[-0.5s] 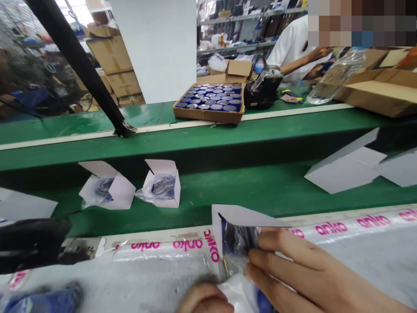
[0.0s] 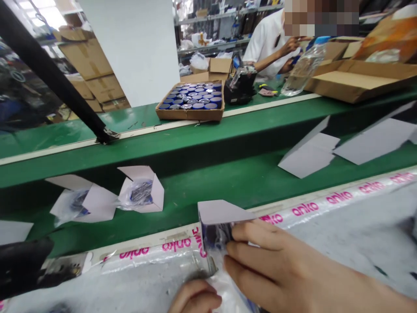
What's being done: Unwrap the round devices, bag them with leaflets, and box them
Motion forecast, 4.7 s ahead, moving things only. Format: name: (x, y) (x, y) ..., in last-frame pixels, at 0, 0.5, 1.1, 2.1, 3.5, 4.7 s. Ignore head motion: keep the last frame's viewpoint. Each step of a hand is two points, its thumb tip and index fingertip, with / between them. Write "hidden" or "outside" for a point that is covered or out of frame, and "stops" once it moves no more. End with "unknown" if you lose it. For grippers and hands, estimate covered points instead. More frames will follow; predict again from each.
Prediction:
round blue and black device: (264, 293) (264, 293) (264, 293) outside (280, 311) outside
bagged round blue device: (218, 237) (211, 201) (175, 249) stops
small white box: (222, 228) (208, 195) (184, 199) (178, 308) stops
right hand: (244, 282)/(233, 280) (211, 214)/(204, 197) (204, 204)/(189, 184) outside outside/(253, 296) outside

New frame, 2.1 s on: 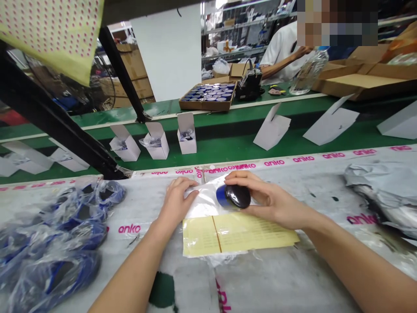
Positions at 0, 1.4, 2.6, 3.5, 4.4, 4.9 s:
round blue and black device: (234, 196) (235, 190) (221, 191) stops
left hand: (194, 191)/(198, 186) (199, 192)/(201, 185) (265, 230)/(279, 207) (273, 222)/(281, 224) (270, 227)/(279, 215) (266, 225)/(278, 212)
right hand: (238, 205)/(223, 185) (229, 200)/(220, 175) (277, 229)/(278, 211) (285, 228)/(278, 221) (287, 230)/(284, 231) (294, 225)/(293, 226)

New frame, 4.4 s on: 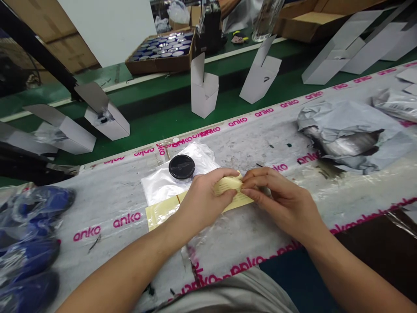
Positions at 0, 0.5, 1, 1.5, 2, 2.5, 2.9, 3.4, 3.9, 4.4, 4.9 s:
round blue and black device: (182, 167) (182, 167) (182, 167) (179, 176) (176, 185) (177, 186) (179, 186) stops
yellow label sheet: (199, 201) (199, 201) (191, 211) stops
left hand: (232, 190)/(239, 175) (229, 188)/(239, 173) (185, 178)/(178, 146) (190, 193)/(174, 160) (185, 198)/(179, 168) (183, 194)/(183, 169) stops
right hand: (245, 189)/(243, 191) (251, 183)/(251, 184) (257, 167)/(256, 161) (186, 183)/(191, 185) (177, 185)/(184, 194) (178, 186)/(183, 194) (181, 185)/(182, 194) (183, 184)/(182, 193) (188, 187)/(183, 190) (189, 197)/(184, 191) (188, 189)/(192, 179)

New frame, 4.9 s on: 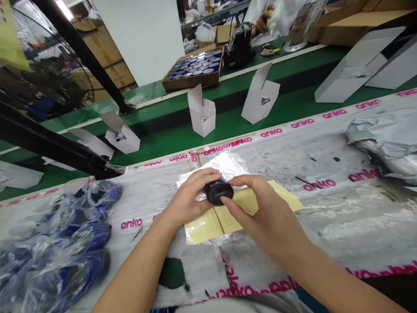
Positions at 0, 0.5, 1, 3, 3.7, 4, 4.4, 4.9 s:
round blue and black device: (219, 191) (219, 192) (211, 154) (207, 156) stops
clear plastic bag: hidden hidden (216, 183) (198, 176) (191, 205) (190, 204) (191, 210) (228, 210)
left hand: (218, 199)/(223, 176) (220, 199)/(226, 179) (191, 171)/(190, 164) unknown
right hand: (227, 194)/(232, 185) (230, 187)/(224, 184) (205, 164)/(203, 147) (200, 176)/(197, 148) (201, 175)/(187, 173) (203, 170)/(202, 177) (204, 178)/(192, 183) (211, 167)/(214, 173)

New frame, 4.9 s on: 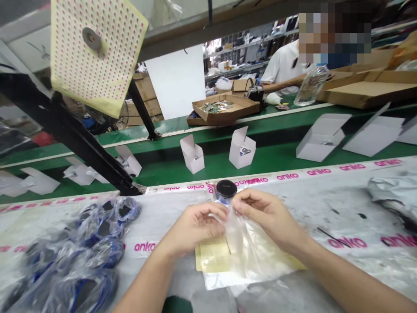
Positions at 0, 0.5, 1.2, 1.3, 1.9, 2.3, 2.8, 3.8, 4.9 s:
round blue and black device: (225, 190) (225, 190) (225, 190) (225, 190) (227, 186) (230, 187) (213, 184) (168, 152) (152, 163)
clear plastic bag: (251, 246) (241, 227) (236, 203) (231, 197) (228, 186) (228, 186) (213, 185) (167, 152) (152, 163)
small white box: (192, 155) (192, 155) (192, 155) (192, 155) (192, 155) (192, 155) (192, 155) (164, 164) (160, 162)
left hand: (225, 217)/(222, 215) (231, 194)/(221, 192) (228, 189)/(218, 193) (225, 181)/(217, 186) (217, 184)/(220, 184) (223, 195)/(222, 179) (212, 185)/(209, 180) (175, 171)/(163, 159) (165, 168)/(161, 164)
right hand: (234, 203)/(235, 208) (238, 189)/(238, 192) (239, 185)/(242, 187) (236, 181)/(240, 184) (242, 185)/(231, 181) (234, 199)/(229, 181) (214, 172)/(214, 181) (169, 156)/(166, 145) (133, 217)/(125, 202)

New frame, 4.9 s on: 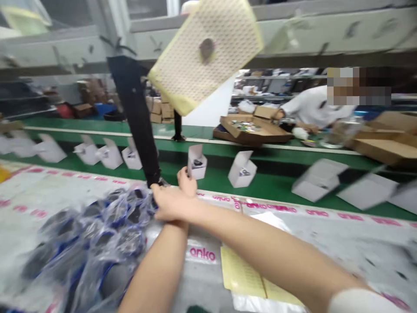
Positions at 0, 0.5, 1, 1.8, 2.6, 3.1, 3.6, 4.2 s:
small white box: (197, 163) (199, 162) (194, 161) (185, 161) stops
bagged round blue device: (154, 202) (159, 203) (216, 162) (237, 168) (230, 169) stops
bagged round blue device: (108, 285) (108, 285) (108, 285) (108, 285) (108, 285) (178, 222) (237, 169) (290, 167)
right hand: (164, 210)/(157, 193) (159, 214)/(160, 209) (209, 171)/(206, 157) (232, 176)/(231, 168) (193, 193)/(189, 188) unknown

